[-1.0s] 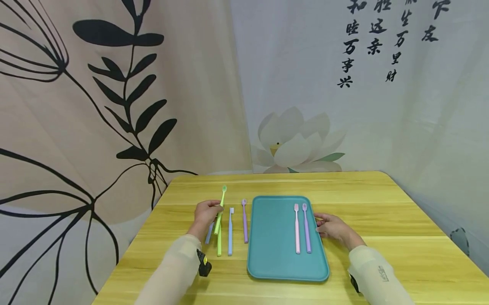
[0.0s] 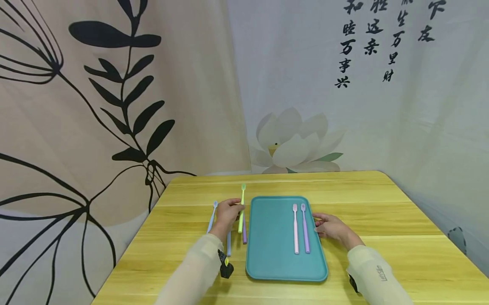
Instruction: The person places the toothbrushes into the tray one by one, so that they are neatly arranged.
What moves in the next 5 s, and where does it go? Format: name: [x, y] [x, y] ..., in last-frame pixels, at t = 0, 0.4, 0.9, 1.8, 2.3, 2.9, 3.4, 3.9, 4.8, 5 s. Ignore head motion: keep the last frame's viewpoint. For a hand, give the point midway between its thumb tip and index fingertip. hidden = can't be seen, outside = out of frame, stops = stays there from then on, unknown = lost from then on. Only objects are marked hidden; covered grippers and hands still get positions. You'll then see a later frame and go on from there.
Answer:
lime green toothbrush: [242, 208] [248, 209] [257, 209] [277, 220] [284, 225] [287, 229] stops
left hand: [239, 203] [245, 204] [253, 204] [273, 214] [280, 220] [283, 224] [283, 228] [282, 224] [266, 207] [257, 203]

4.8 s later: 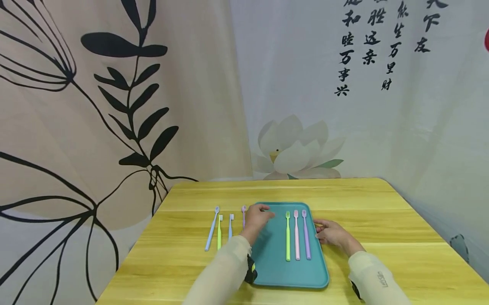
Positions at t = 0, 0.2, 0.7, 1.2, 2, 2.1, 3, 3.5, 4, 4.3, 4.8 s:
left hand: [268, 211] [258, 208] [226, 205] [205, 210] [207, 222] [207, 222] [209, 224] [209, 224] [208, 226] [208, 225] [207, 222]

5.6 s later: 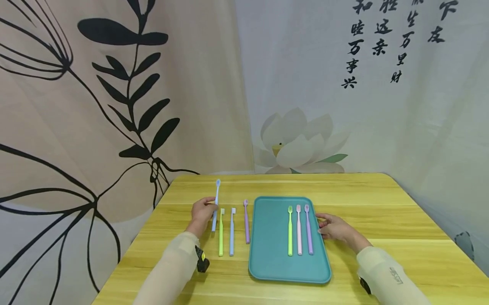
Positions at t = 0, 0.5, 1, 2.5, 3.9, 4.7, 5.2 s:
light blue toothbrush: [216, 206] [221, 203] [230, 202] [259, 203] [277, 222] [280, 227] [282, 231]
left hand: [213, 203] [219, 199] [227, 198] [256, 200] [274, 218] [277, 224] [279, 227]

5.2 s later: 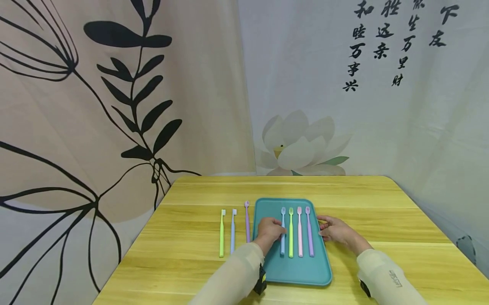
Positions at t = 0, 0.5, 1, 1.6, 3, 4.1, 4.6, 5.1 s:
left hand: [280, 228] [280, 230] [280, 227] [276, 221] [233, 203] [217, 221] [218, 226] [218, 227]

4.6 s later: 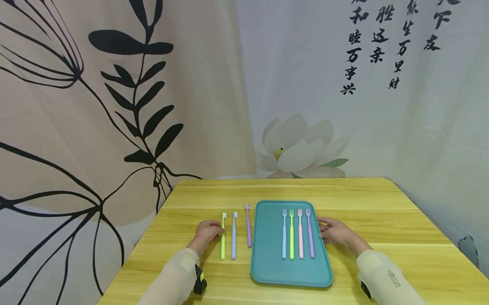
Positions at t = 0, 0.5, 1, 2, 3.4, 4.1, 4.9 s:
lime green toothbrush: [223, 236] [223, 236] [222, 235] [219, 230] [237, 218] [256, 221] [270, 226]
left hand: [219, 228] [219, 229] [219, 230] [217, 222] [232, 211] [251, 213] [265, 217]

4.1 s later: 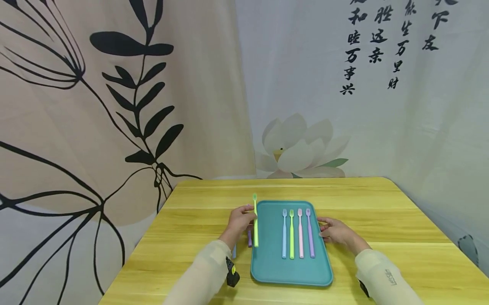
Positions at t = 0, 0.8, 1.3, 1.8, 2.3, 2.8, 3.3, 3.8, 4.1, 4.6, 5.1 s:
lime green toothbrush: [256, 220] [270, 226] [274, 229] [277, 231] stops
left hand: [251, 212] [265, 217] [269, 219] [274, 222] [274, 225] [274, 229] [271, 227] [268, 221] [263, 217] [252, 211] [236, 208]

